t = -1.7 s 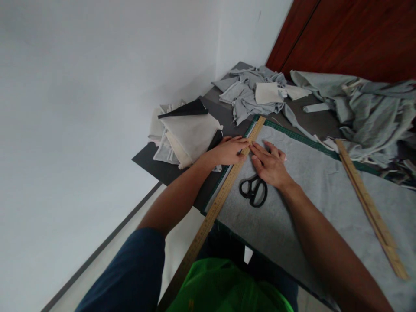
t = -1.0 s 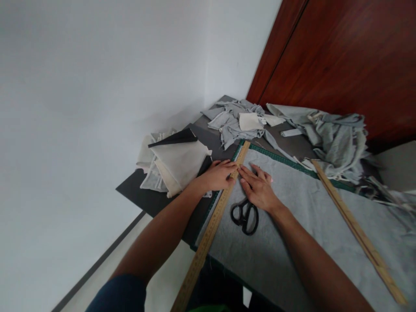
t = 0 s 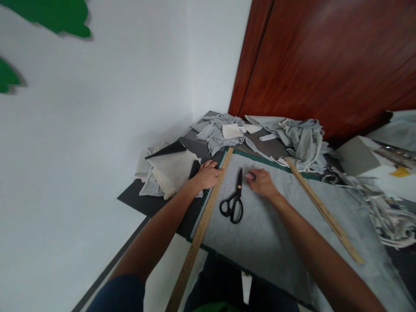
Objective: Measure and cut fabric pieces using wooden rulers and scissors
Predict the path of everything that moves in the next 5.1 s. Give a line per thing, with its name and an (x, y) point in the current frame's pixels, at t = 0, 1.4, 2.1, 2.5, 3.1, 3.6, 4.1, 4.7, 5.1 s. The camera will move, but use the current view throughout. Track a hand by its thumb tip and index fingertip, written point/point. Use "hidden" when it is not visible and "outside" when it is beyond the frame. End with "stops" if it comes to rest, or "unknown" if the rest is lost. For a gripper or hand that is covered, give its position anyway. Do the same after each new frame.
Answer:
pink tailor's chalk: hidden hidden hidden hidden (219, 163) (224, 150) (225, 148) stops
left hand: (216, 177)/(224, 172) (219, 177)/(223, 175) (218, 176)/(220, 174) (218, 178)/(220, 175) (217, 161)/(220, 160) (221, 149)/(222, 144) (223, 149)/(224, 148) (226, 149)/(226, 150) (226, 149)/(227, 150)
right hand: (248, 176)/(248, 174) (216, 186)/(221, 174) (217, 186)/(222, 179) (220, 180)/(223, 173) (219, 182)/(219, 165) stops

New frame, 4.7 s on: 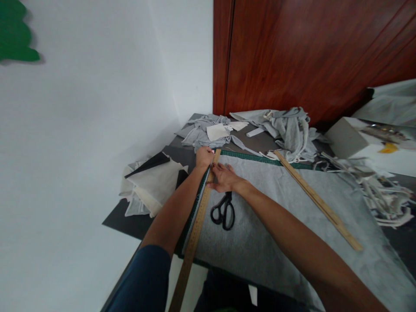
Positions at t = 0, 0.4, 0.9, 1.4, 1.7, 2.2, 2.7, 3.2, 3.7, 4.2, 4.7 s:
pink tailor's chalk: (213, 152) (213, 152) (213, 153) (213, 151) (212, 156) (213, 157) (210, 165) (210, 163) (208, 173) hidden hidden
left hand: (213, 152)/(214, 153) (213, 152)/(215, 153) (212, 155)/(215, 156) (214, 152)/(216, 154) (211, 158)/(215, 157) (212, 157)/(214, 157) (209, 166)/(211, 166) (210, 163)/(213, 163) (207, 174)/(210, 173) (206, 174)/(211, 172) (205, 179)/(209, 178)
right hand: (208, 187)/(210, 170) (207, 187)/(210, 171) (208, 187)/(211, 172) (208, 187)/(210, 170) (208, 187)/(210, 170) (209, 187)/(210, 169) (209, 187)/(209, 167) (207, 186)/(209, 169) (207, 187)/(210, 175) (206, 197)/(208, 179) (206, 196)/(210, 183)

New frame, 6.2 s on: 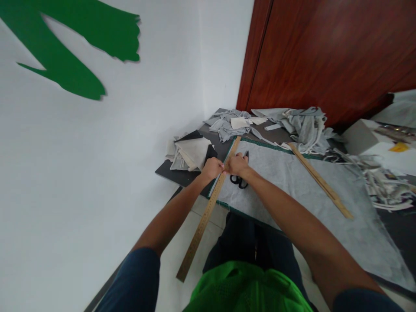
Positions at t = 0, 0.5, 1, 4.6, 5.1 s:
long wooden ruler: (213, 199) (213, 200) (214, 197) (215, 181) hidden
pink tailor's chalk: (223, 169) (224, 174) (221, 180) (259, 168) (259, 168)
left hand: (221, 167)/(225, 166) (220, 170)/(223, 170) (219, 177)/(220, 179) (227, 157)/(224, 161) unknown
right hand: (225, 172)/(230, 165) (222, 183)/(225, 172) (221, 181)/(227, 170) (242, 175)/(246, 172) (270, 164)/(266, 164)

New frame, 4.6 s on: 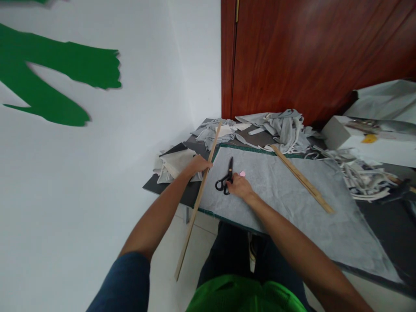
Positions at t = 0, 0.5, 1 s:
right hand: (228, 182)/(231, 179) (250, 169)/(248, 169) (277, 175)/(270, 172)

